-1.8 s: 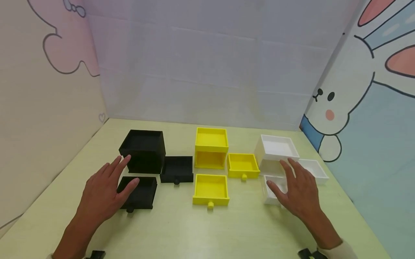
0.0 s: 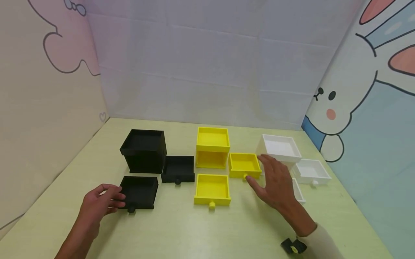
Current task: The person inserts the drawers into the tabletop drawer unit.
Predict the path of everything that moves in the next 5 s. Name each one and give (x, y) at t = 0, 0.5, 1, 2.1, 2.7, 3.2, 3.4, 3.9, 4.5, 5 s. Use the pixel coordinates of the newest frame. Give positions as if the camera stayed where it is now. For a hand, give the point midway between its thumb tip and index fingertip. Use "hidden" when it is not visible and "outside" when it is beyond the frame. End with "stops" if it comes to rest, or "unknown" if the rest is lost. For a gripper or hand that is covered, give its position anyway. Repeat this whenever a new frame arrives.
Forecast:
left hand: (121, 189) (124, 201) (126, 206) (134, 212) stops
right hand: (252, 168) (244, 168) (235, 169) (213, 171) (191, 171) (184, 168) (181, 168) (174, 164) (165, 158) (163, 153)

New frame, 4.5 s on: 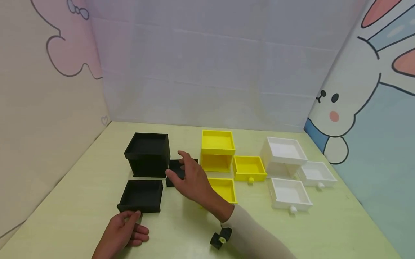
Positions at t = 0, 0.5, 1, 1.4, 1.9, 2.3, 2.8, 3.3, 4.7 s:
black drawer with knob: (141, 196) (141, 196) (141, 196) (141, 196) (141, 196) (141, 196) (141, 196) (141, 197) (143, 187)
left hand: (139, 216) (139, 216) (140, 216) (140, 216) (140, 216) (140, 216) (139, 216) (139, 214) (141, 203)
right hand: (171, 161) (168, 156) (164, 150) (161, 148) stops

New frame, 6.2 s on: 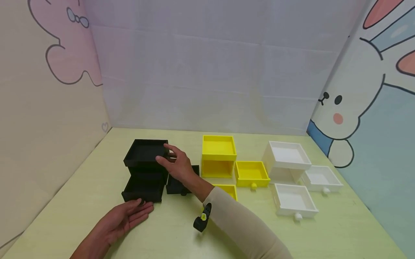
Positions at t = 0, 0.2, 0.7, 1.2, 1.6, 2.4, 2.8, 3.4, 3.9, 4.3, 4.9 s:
black drawer with knob: (145, 187) (145, 186) (146, 185) (146, 184) (147, 183) (147, 183) (147, 182) (148, 180) stops
left hand: (144, 201) (144, 201) (146, 198) (148, 197) (148, 196) (149, 193) (148, 190) (149, 185) (150, 181) stops

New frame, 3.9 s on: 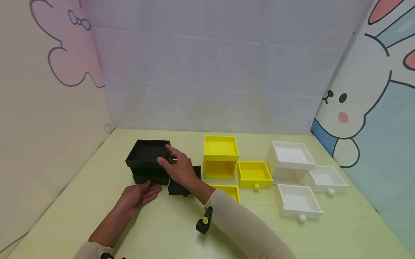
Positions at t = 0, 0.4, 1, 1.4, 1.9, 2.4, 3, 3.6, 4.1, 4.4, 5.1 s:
black drawer with knob: (179, 186) (179, 186) (179, 186) (179, 186) (179, 186) (179, 186) (179, 186) (179, 186) (187, 179) stops
left hand: (151, 182) (152, 181) (152, 182) (157, 187) (157, 188) (162, 191) (175, 197) (181, 197) (186, 193) stops
right hand: (161, 151) (161, 151) (161, 151) (161, 152) (163, 151) (165, 154) (175, 146) (177, 144) stops

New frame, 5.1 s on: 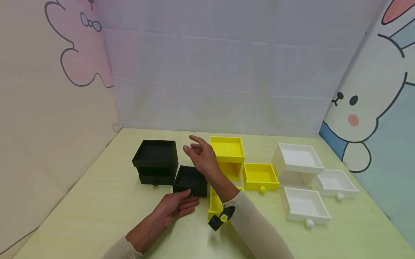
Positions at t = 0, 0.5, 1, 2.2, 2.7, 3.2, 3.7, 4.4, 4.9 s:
black drawer with knob: (191, 181) (191, 182) (191, 184) (186, 196) (181, 199) (178, 201) (175, 203) (168, 203) (159, 199)
left hand: (191, 193) (190, 195) (191, 199) (185, 213) (181, 216) (178, 217) (176, 219) (171, 217) (163, 212)
right hand: (185, 142) (186, 142) (185, 143) (178, 148) (174, 151) (171, 153) (169, 154) stops

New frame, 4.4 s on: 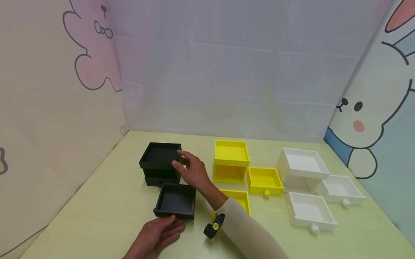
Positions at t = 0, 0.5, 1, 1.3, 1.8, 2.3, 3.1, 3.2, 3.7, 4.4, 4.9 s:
black drawer with knob: (176, 201) (168, 197) (159, 192) (158, 191) (158, 189) (156, 187) (154, 185) (154, 185) (154, 183) stops
left hand: (176, 218) (168, 213) (158, 207) (157, 206) (157, 203) (155, 201) (151, 199) (151, 199) (152, 197) (154, 194) (155, 193)

